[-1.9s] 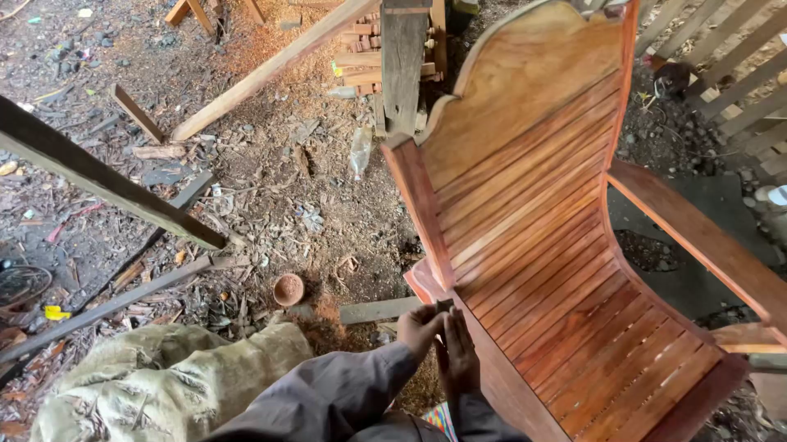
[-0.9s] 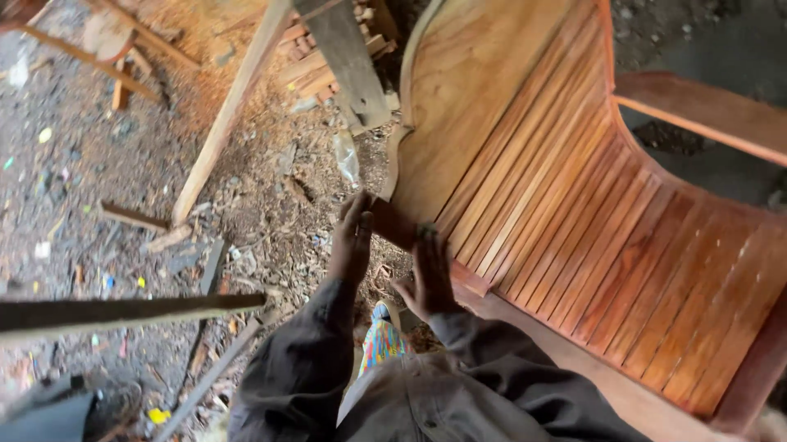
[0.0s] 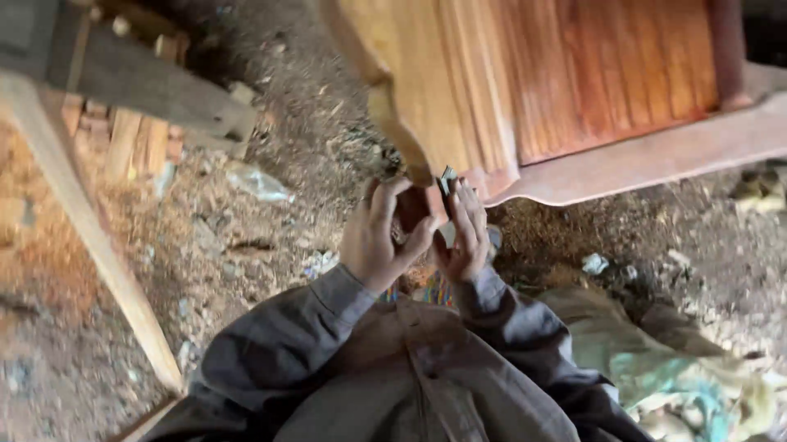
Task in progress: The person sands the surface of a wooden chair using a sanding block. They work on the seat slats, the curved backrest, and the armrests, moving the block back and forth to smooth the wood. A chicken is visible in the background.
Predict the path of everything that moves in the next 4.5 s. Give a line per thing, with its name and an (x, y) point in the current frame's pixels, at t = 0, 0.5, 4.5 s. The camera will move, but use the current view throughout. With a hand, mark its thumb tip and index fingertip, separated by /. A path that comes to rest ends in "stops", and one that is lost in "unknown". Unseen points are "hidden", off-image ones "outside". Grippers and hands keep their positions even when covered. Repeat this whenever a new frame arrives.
folded gray-green sandpaper: (448, 182) (506, 168) hidden
left hand: (438, 220)/(413, 177) (446, 209)/(431, 177) (390, 206)/(413, 199)
right hand: (433, 222)/(452, 195) (464, 219)/(499, 179) (468, 239)/(463, 182)

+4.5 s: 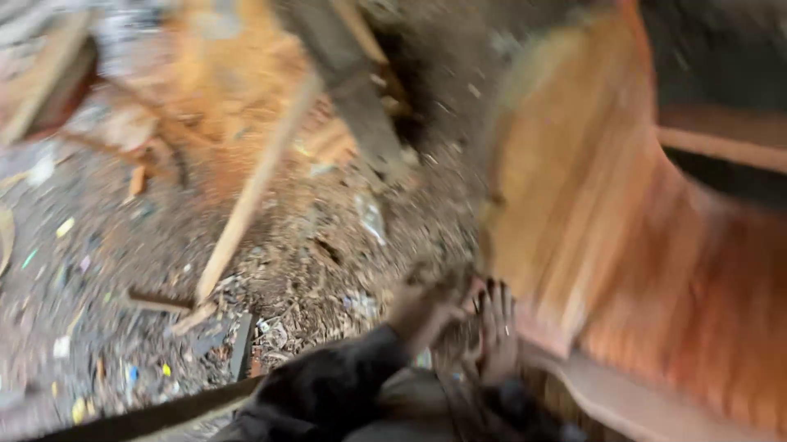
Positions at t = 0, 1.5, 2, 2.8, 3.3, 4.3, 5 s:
folded gray-green sandpaper: hidden (481, 309) (480, 301) (503, 263) (502, 275) (520, 283) (546, 193)
left hand: (433, 269)/(449, 275) (447, 314)/(452, 277) (444, 313)/(452, 280) (442, 313)/(451, 280) (442, 313)/(449, 280) (445, 320)/(446, 280) (447, 320)/(446, 282)
right hand: (469, 344)/(494, 300) (448, 377)/(482, 309) (458, 371)/(479, 296) (471, 331)/(493, 263) (472, 345)/(491, 274) (492, 329)/(524, 280) (503, 239)/(539, 199)

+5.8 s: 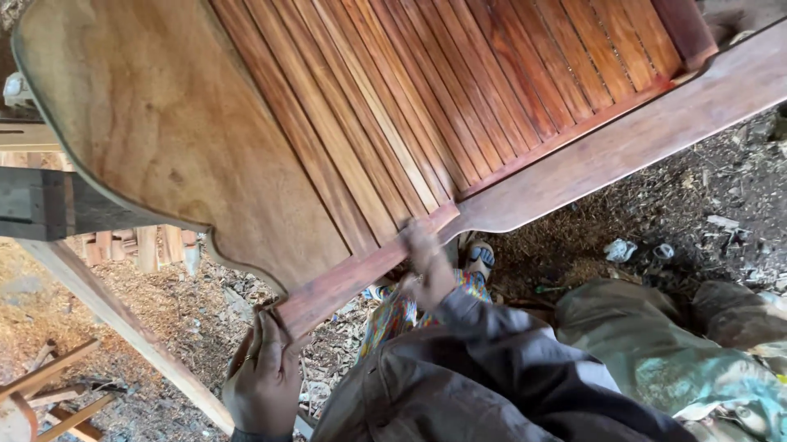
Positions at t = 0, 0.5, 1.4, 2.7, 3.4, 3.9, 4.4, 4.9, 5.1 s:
folded gray-green sandpaper: (407, 227) (415, 220) (456, 203) (371, 262) (333, 281) (392, 234) (415, 233) (364, 276) (333, 286)
right hand: (405, 269)/(402, 230) (405, 257)/(418, 217) (448, 205)/(459, 206) (371, 306)/(362, 273) (340, 335)/(327, 286) (391, 271)/(385, 236) (399, 282)/(401, 240) (352, 349)/(346, 297) (347, 349)/(333, 302)

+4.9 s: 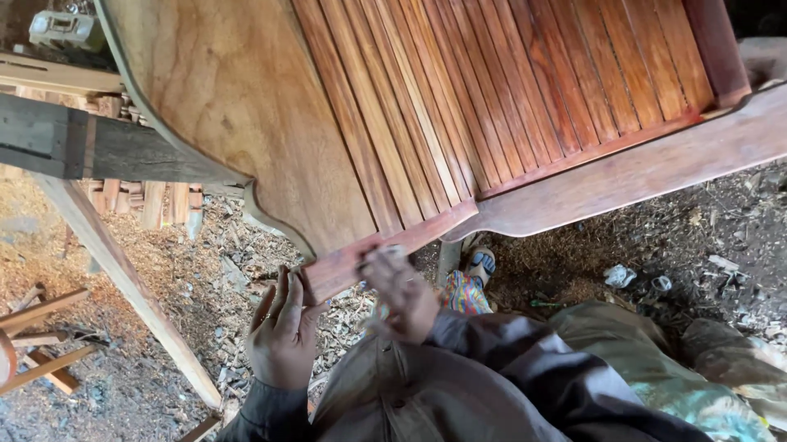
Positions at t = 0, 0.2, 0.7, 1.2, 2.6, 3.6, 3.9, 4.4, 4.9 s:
folded gray-green sandpaper: (381, 257) (348, 262) (353, 233) (365, 247) (310, 285) (291, 249) (252, 213) (345, 215) (346, 220)
left hand: (323, 303)/(295, 278) (322, 305)/(296, 279) (318, 304)/(295, 279) (321, 303)/(295, 281) (349, 287)/(323, 264) (294, 294)/(274, 269) (283, 258)/(282, 224) (336, 228)/(326, 220) (344, 237)/(333, 231)
right hand: (359, 327)/(362, 274) (354, 326)/(347, 278) (354, 303)/(343, 247) (351, 323)/(348, 259) (328, 318)/(306, 314) (320, 306)/(292, 244) (285, 275)/(263, 219) (337, 225)/(359, 201) (338, 227)/(361, 212)

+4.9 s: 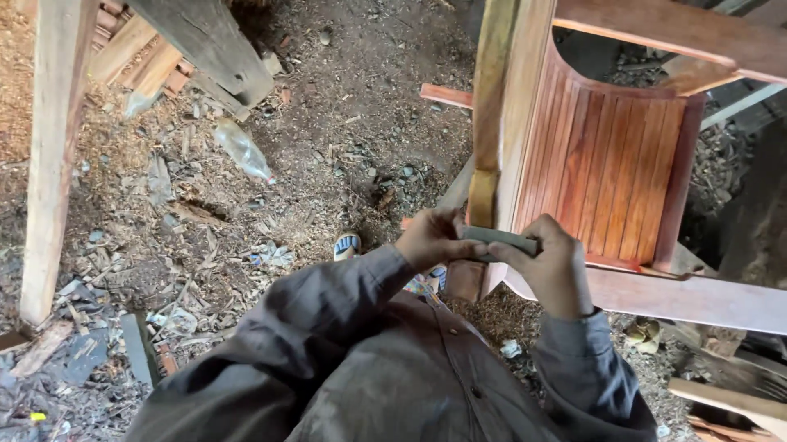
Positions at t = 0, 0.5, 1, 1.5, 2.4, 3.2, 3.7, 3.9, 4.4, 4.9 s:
folded gray-green sandpaper: (498, 239) (490, 216) (487, 245) (470, 232) (485, 218) (489, 206) (500, 192) (494, 195) (495, 194) (489, 203)
left hand: (487, 252)/(469, 239) (478, 227)/(453, 223) (476, 250)/(456, 245) (475, 237)/(465, 228) (480, 220)/(468, 216) (476, 191)/(469, 199) (480, 176)/(470, 185) (480, 179)/(475, 192) (479, 174)/(480, 186) (480, 186)/(479, 200)
right hand: (490, 242)/(520, 241) (485, 217)/(514, 225) (484, 243)/(516, 254) (473, 232)/(493, 247) (492, 219)/(513, 241) (497, 197)/(520, 219) (492, 181)/(502, 193) (492, 186)/(492, 201) (500, 173)/(505, 199) (498, 186)/(500, 214)

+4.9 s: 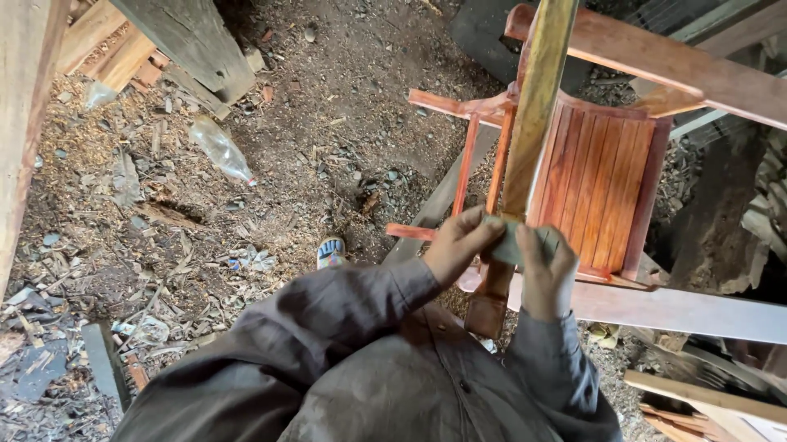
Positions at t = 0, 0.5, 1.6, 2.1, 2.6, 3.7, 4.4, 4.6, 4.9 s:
folded gray-green sandpaper: (512, 243) (501, 277) (502, 230) (511, 239) (493, 244) (527, 288) (515, 317) (495, 306) (503, 314)
left hand: (504, 227)/(500, 239) (489, 264)/(483, 270) (503, 230)/(481, 248) (519, 239)/(497, 255) (511, 248)/(485, 259) (532, 297)/(510, 287) (488, 310)/(497, 280) (471, 320)/(478, 294) (475, 324)/(479, 293)
right hand: (521, 226)/(522, 253) (507, 264)/(511, 283) (515, 222)/(509, 239) (528, 224)/(522, 246) (493, 236)/(505, 222) (519, 291)/(524, 276) (531, 326)/(524, 318) (518, 316)/(510, 308) (518, 322)/(513, 312)

